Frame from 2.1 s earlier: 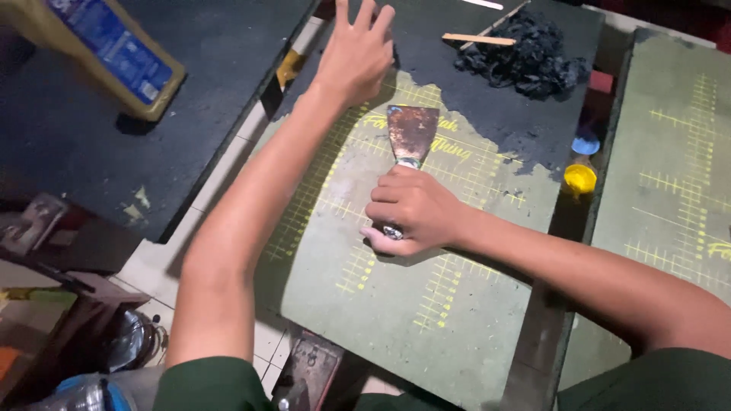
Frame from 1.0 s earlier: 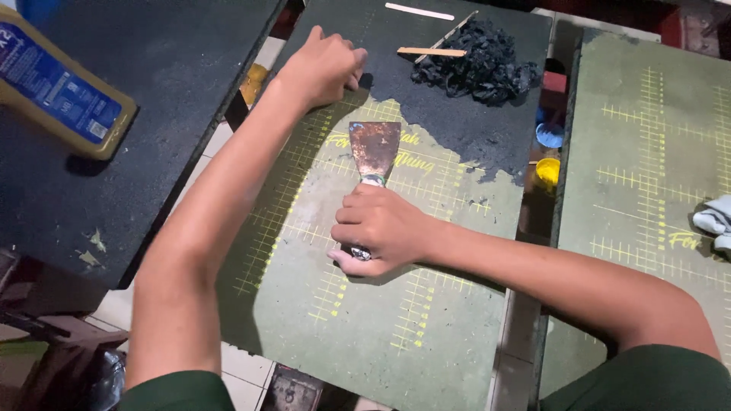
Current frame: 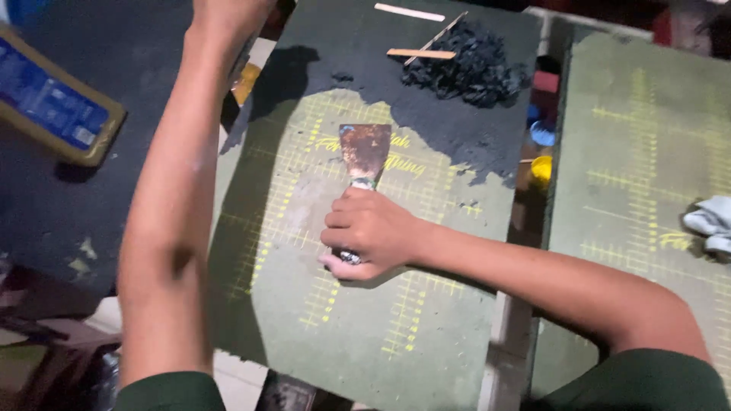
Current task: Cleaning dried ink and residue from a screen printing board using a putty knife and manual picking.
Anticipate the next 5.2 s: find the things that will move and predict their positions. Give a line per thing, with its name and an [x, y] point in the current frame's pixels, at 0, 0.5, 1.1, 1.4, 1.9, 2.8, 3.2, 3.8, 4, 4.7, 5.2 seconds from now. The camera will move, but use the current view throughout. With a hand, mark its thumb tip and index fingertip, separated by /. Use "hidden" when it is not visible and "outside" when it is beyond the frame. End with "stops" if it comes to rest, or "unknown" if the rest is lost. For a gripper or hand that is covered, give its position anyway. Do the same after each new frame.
right hand: [324, 260]/[343, 250] [323, 255]/[347, 246] [322, 255]/[346, 244] [323, 255]/[345, 244] [322, 254]/[347, 244] [323, 255]/[346, 245] [334, 282]/[347, 249] [328, 268]/[298, 252] [319, 254]/[297, 239] [339, 93]/[330, 68] [327, 92]/[331, 86]

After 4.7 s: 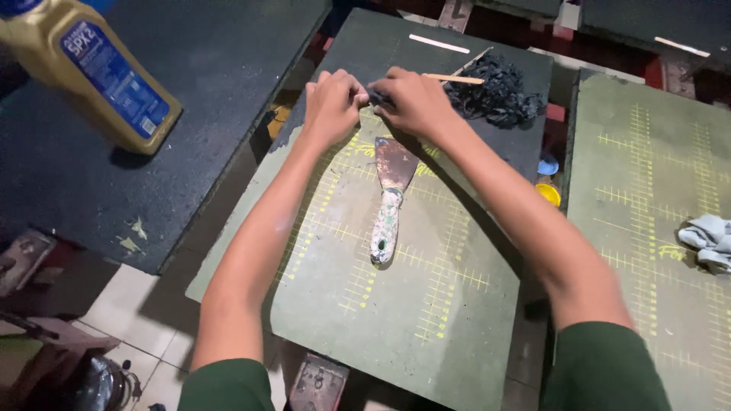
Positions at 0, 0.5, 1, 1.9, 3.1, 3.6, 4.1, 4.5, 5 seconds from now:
left hand: [361, 94]/[359, 104] [347, 75]/[346, 83] [361, 97]/[364, 92] [353, 94]/[354, 98] [372, 99]/[367, 97] [366, 97]/[363, 99] [365, 95]/[361, 100] [365, 94]/[359, 96] [356, 100]/[355, 91]
right hand: [377, 108]/[371, 85] [365, 106]/[370, 101] [369, 95]/[376, 97] [374, 86]/[373, 77] [373, 87]/[380, 93] [375, 79]/[373, 77] [369, 99]/[373, 95] [374, 92]/[383, 97] [377, 88]/[385, 93]

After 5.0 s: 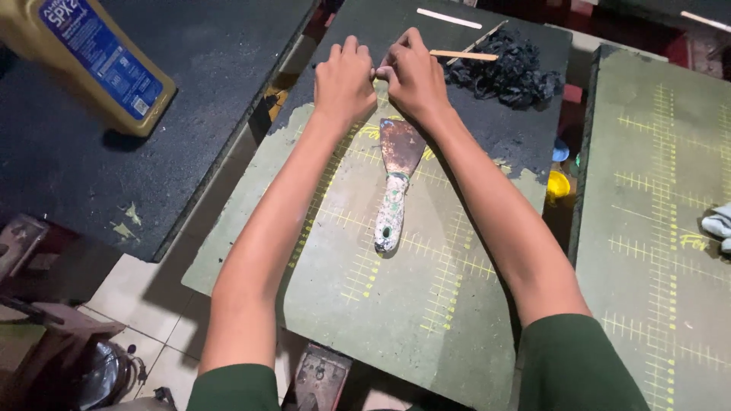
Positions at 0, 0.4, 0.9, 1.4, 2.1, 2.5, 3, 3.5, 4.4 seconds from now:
left hand: [361, 80]/[360, 69] [363, 84]/[359, 69] [367, 69]/[365, 73] [372, 62]/[366, 72] [371, 70]/[376, 67] [376, 78]/[376, 65] [362, 71]/[367, 49] [353, 72]/[365, 49] [356, 64]/[361, 51]
right hand: [384, 66]/[391, 72] [387, 64]/[391, 70] [378, 61]/[377, 57] [375, 73]/[382, 72] [378, 66]/[386, 70] [380, 62]/[386, 68] [380, 63]/[386, 67] [378, 66]/[381, 68] [376, 72]/[375, 69]

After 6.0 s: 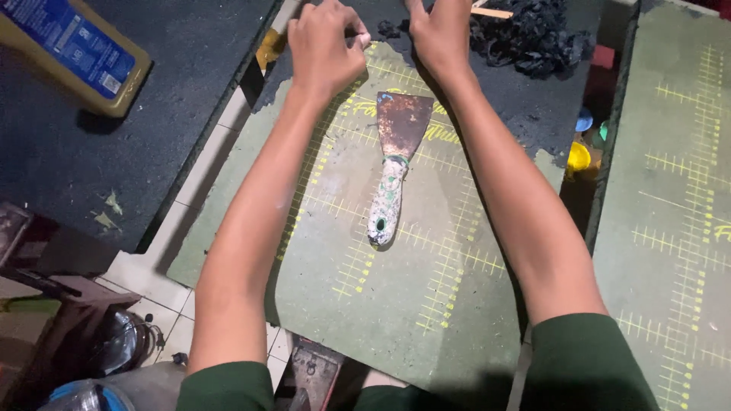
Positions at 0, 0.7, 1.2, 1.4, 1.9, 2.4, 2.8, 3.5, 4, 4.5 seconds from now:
left hand: [358, 36]/[359, 40] [355, 32]/[352, 36] [354, 31]/[361, 31] [349, 39]/[362, 11] [351, 34]/[338, 4] [349, 30]/[337, 3] outside [307, 25]/[317, 22] [353, 56]/[345, 46] [352, 43]/[348, 38]
right hand: outside [401, 4]/[411, 7] [411, 2]/[421, 11] [409, 2]/outside [367, 40]/[365, 35] [360, 41]/[364, 40] [362, 40]/[362, 44] [355, 37]/[364, 32] [360, 29]/[363, 25] [362, 14]/[363, 18]

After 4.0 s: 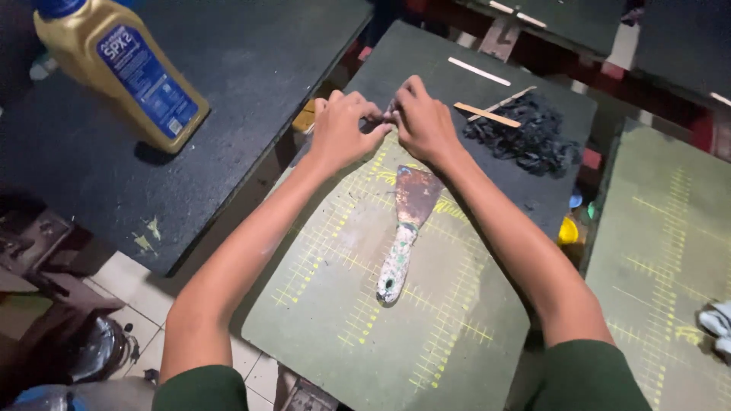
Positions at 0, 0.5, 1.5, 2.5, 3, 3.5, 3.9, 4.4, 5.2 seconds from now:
left hand: [384, 132]/[378, 123] [385, 121]/[381, 115] [370, 101]/[376, 101] [375, 123]/[376, 95] [362, 125]/[370, 102] [349, 103]/[343, 92] [381, 106]/[378, 92] [382, 104]/[384, 105] [380, 106]/[380, 114]
right hand: [393, 111]/[396, 109] [398, 102]/[397, 105] [379, 120]/[391, 117] [392, 106]/[395, 108] [389, 122]/[393, 121] [392, 115]/[397, 117] [387, 114]/[389, 113] [392, 109]/[384, 64] [367, 124]/[390, 69]

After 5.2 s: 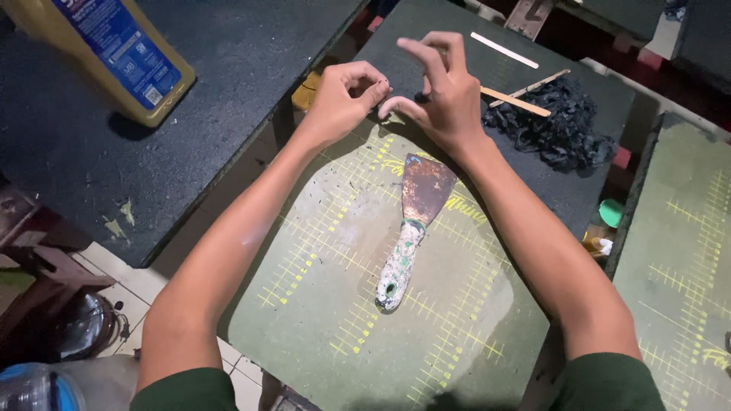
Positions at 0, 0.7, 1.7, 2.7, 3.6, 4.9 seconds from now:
left hand: [390, 84]/[389, 94] [387, 75]/[396, 87] [386, 76]/[393, 68] [385, 87]/[391, 76] [380, 84]/[391, 72] [390, 87]/[383, 67]
right hand: [374, 104]/[404, 40] [380, 87]/[388, 64] [389, 87]/[391, 93] [379, 97]/[383, 86] [388, 93]/[386, 94] [404, 89]/[390, 85]

